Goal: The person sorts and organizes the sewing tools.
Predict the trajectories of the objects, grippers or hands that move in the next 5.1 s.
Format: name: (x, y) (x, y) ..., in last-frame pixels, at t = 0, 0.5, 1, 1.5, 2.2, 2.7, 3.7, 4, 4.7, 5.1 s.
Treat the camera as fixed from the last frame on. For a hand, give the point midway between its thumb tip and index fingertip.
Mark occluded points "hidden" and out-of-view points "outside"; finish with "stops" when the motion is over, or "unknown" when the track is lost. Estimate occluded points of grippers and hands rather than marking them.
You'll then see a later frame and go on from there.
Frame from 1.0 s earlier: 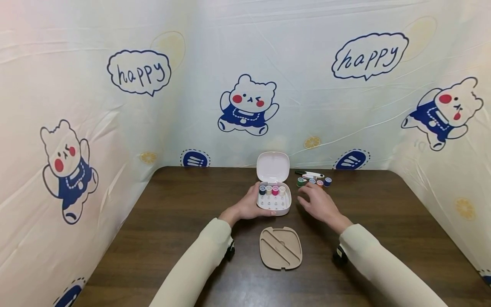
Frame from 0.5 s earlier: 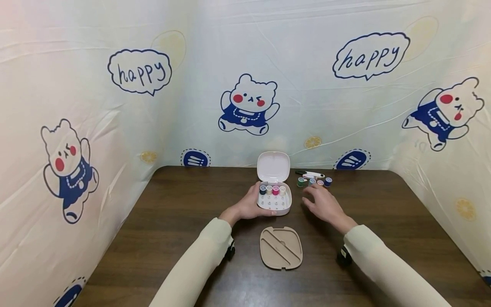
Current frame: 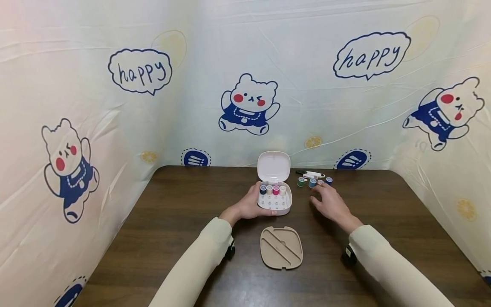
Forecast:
orange thread spool: (320, 182) (320, 182) (320, 182) (320, 183) (320, 183) (317, 188) (303, 193) (298, 192) (289, 191) (283, 192)
right hand: (305, 194) (314, 191) (317, 185) (314, 185) (313, 183) (312, 186) (298, 189) (293, 189) (284, 188) (277, 189)

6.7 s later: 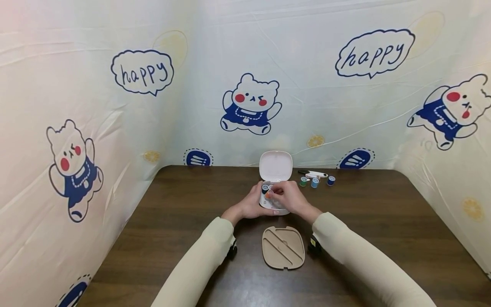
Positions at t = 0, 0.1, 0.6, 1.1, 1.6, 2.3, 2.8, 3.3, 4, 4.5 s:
right hand: (261, 194) (261, 194) (259, 195) (258, 195) (261, 194) (268, 195) (273, 196) (281, 191) (295, 187) (297, 183)

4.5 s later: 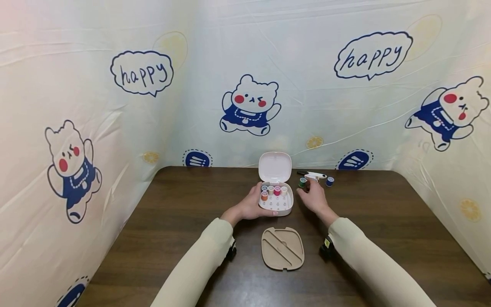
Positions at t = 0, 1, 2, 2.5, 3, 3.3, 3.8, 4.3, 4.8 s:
green thread spool: (302, 182) (295, 187) (291, 185) (282, 188) (274, 193) (272, 195) stops
right hand: (296, 184) (289, 184) (288, 182) (278, 185) (268, 192) stops

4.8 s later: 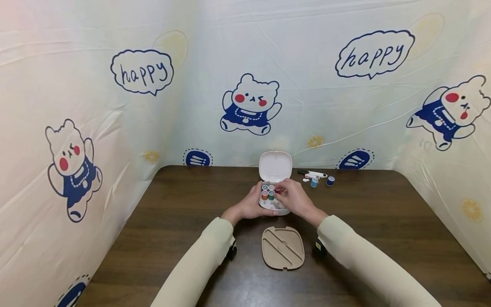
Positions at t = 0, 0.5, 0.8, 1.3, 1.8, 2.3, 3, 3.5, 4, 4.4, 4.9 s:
light blue thread spool: (315, 182) (315, 182) (315, 182) (315, 182) (315, 182) (314, 182) (314, 182) (309, 184) (305, 185) (300, 187) (296, 188)
right hand: (268, 193) (279, 192) (285, 192) (296, 193) (307, 190) (311, 182) (309, 180) (306, 180) (302, 181) (296, 184) (291, 185)

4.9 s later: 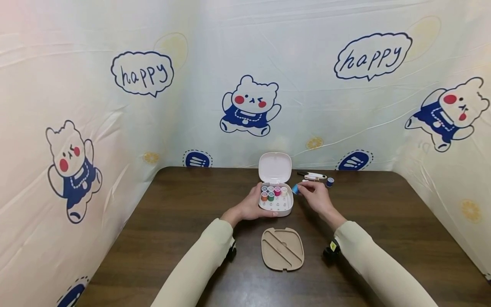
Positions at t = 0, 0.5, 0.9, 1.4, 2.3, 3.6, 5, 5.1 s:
light blue thread spool: (295, 189) (285, 191) (280, 193) (278, 195) stops
right hand: (291, 186) (280, 187) (275, 190) (271, 194) (271, 195) (287, 198) (326, 183) (326, 182)

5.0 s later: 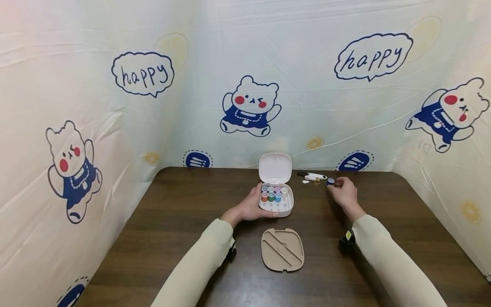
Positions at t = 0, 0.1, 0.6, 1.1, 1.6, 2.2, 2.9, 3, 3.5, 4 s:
dark blue thread spool: (331, 182) (330, 182) (330, 182) (322, 187) (310, 192) (301, 195) (289, 193) (288, 193) (285, 195) (285, 197)
right hand: (327, 183) (327, 182) (324, 180) (319, 182) (306, 188) (295, 191) (284, 189) (283, 190) (277, 194) (277, 195)

